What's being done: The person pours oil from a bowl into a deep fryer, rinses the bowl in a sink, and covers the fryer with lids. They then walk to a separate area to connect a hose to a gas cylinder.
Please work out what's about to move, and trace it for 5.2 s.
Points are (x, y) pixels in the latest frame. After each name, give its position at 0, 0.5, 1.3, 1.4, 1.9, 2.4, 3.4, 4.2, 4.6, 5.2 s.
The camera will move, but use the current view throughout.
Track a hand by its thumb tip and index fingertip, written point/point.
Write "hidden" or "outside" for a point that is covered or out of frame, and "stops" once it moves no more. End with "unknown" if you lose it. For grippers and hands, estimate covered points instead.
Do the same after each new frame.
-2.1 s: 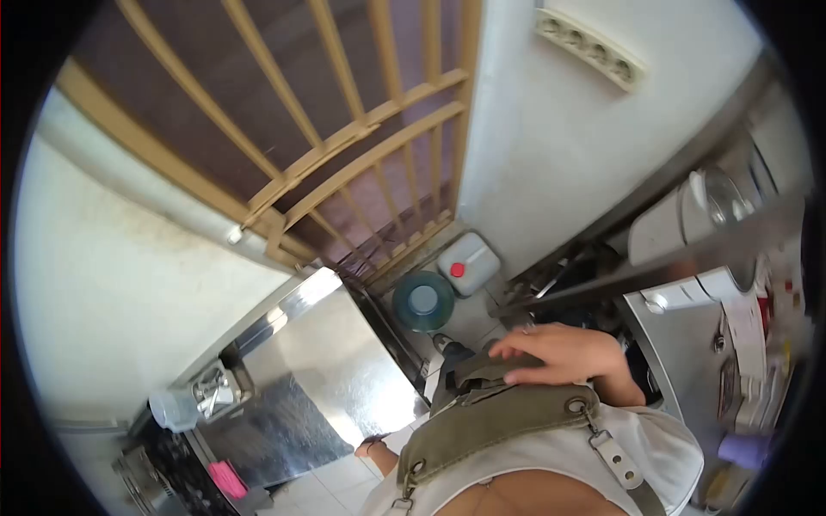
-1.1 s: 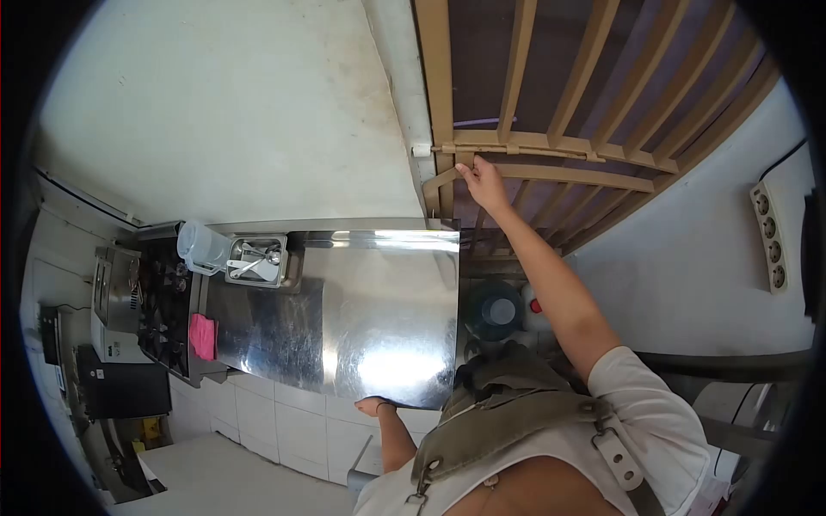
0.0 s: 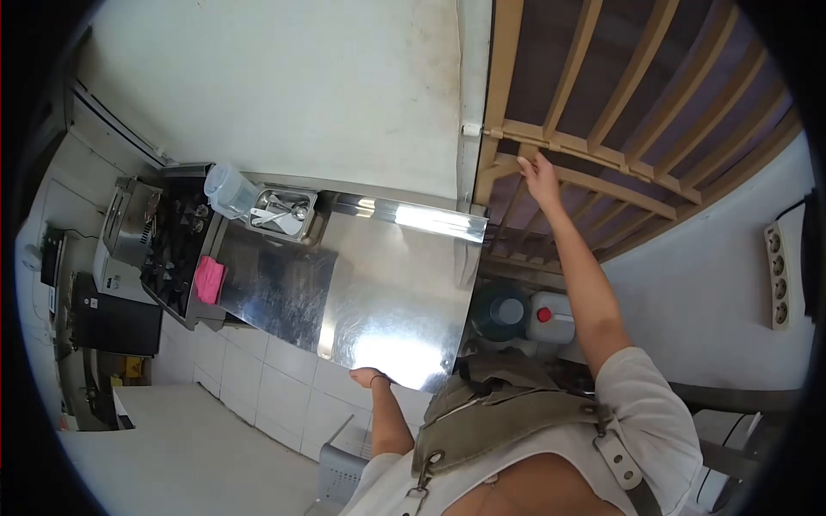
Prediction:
tan barred metal gate: (594, 163) (594, 159) (605, 158) (605, 158) (605, 158) (605, 158) (605, 158) (597, 142) (583, 112) (559, 106)
left hand: (349, 372)/(356, 369) (351, 373)/(358, 368) (353, 370)/(363, 364) (353, 372)/(363, 368) (352, 373)/(361, 371) (346, 366)/(356, 365) (350, 374)/(359, 370) (353, 369)/(360, 366) (355, 318)/(345, 333) (432, 211)/(424, 219)
right hand: (520, 156)/(521, 155) (530, 149)/(533, 149) (775, 403)/(786, 372) unknown

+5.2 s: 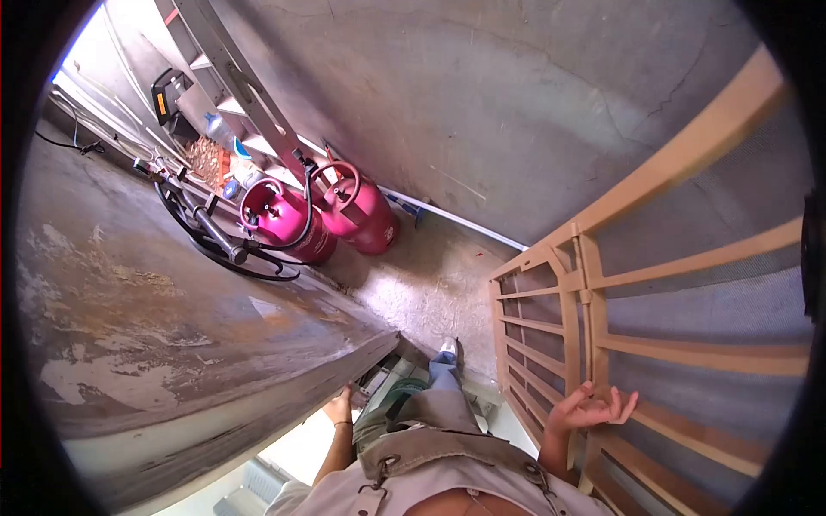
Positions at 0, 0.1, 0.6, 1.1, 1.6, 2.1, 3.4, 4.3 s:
tan barred metal gate: (587, 322) (599, 320) (599, 319) (608, 324) (608, 330) (612, 339) (523, 162) (523, 162)
left hand: (350, 386)/(342, 386) (350, 384)/(340, 387) (352, 373)/(332, 379) (353, 372)/(333, 379) (352, 371)/(326, 383) (350, 368)/(321, 381) (251, 217)/(233, 231) (255, 222)/(229, 229)
right hand: (594, 384)/(614, 388) (607, 380)/(628, 384) (607, 358)/(629, 354) (615, 355)/(635, 350) (615, 361)/(632, 353) (619, 359)/(634, 351) (473, 115)/(475, 107) (302, 173)/(311, 169)

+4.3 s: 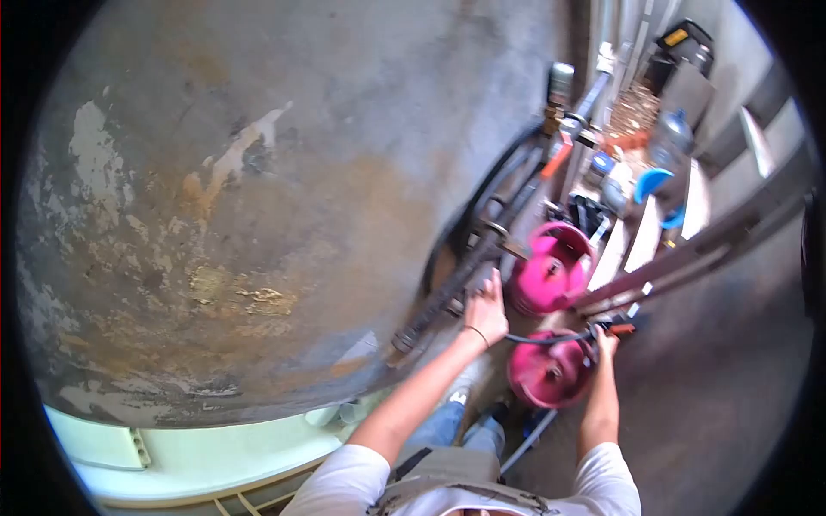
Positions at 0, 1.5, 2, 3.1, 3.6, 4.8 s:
black gas regulator with hose: (596, 334) (574, 368) stops
left hand: (498, 313)/(489, 270) (516, 322)/(492, 271) (515, 326)/(503, 274) (517, 325)/(508, 277) (518, 325)/(512, 278) (550, 375)/(550, 370)
right hand: (596, 325)/(601, 334) (570, 356)/(584, 362) (562, 360)/(572, 366) (562, 361)/(580, 368) (563, 361)/(575, 367) (566, 387)/(578, 371)

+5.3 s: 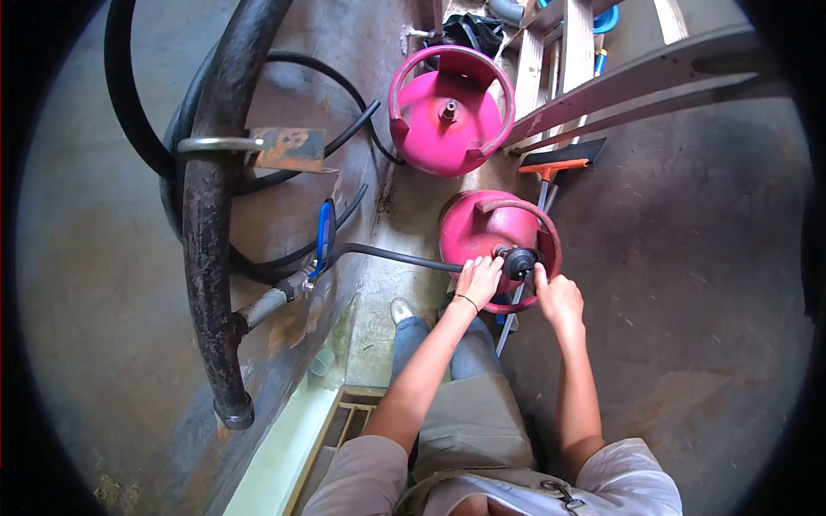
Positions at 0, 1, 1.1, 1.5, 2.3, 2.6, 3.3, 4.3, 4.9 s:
right hand: (539, 267)/(551, 291) (533, 278)/(545, 265) (521, 286)/(536, 273) (520, 287)/(532, 271) (523, 287)/(531, 270) (533, 277)/(549, 276) (520, 289)/(525, 281) (521, 298)/(523, 281) (535, 277)/(537, 300)

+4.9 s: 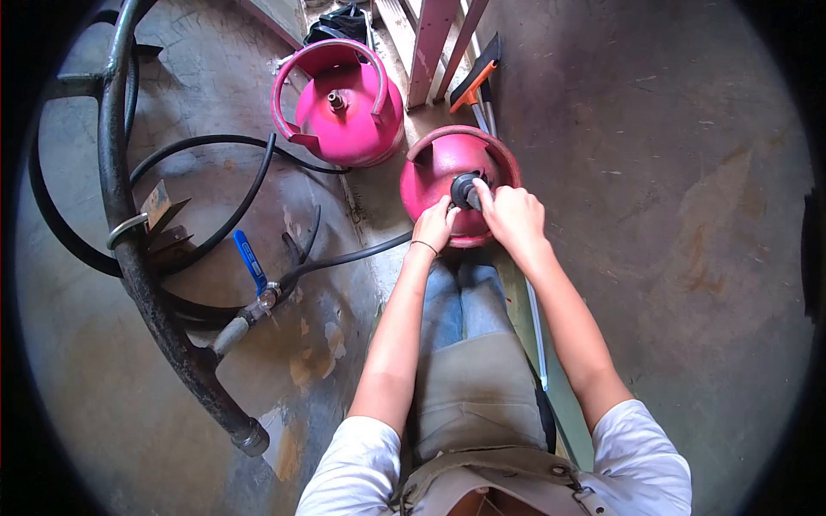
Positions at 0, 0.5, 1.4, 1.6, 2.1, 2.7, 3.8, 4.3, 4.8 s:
black gas regulator with hose: (466, 191) (468, 190) (465, 192) (465, 192) (466, 191) (460, 190) (458, 194) (450, 197) (448, 198)
right hand: (478, 184)/(502, 205) (478, 213)/(498, 192) (468, 202)/(494, 186) (470, 188)/(497, 189) (474, 193)/(500, 189) (470, 211)/(470, 187) (468, 201)/(478, 189) (465, 195)/(484, 177) (461, 192)/(482, 176)

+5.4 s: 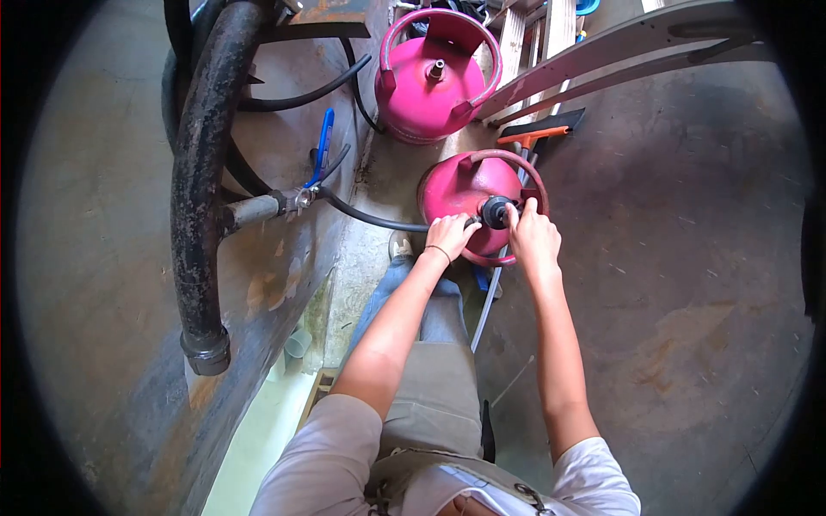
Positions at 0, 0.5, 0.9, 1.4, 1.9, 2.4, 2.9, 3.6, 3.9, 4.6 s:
left hand: (477, 225)/(464, 223) (454, 231)/(452, 224) (435, 237)/(435, 226) (418, 250)/(421, 228) stops
right hand: (508, 211)/(528, 210) (513, 216)/(535, 208) (514, 226)/(532, 212) (514, 202)/(530, 224) (517, 204)/(515, 226) (501, 221)/(522, 209) (510, 211)/(526, 211) (519, 205)/(515, 219) (519, 212)/(514, 219) (505, 212)/(524, 228)

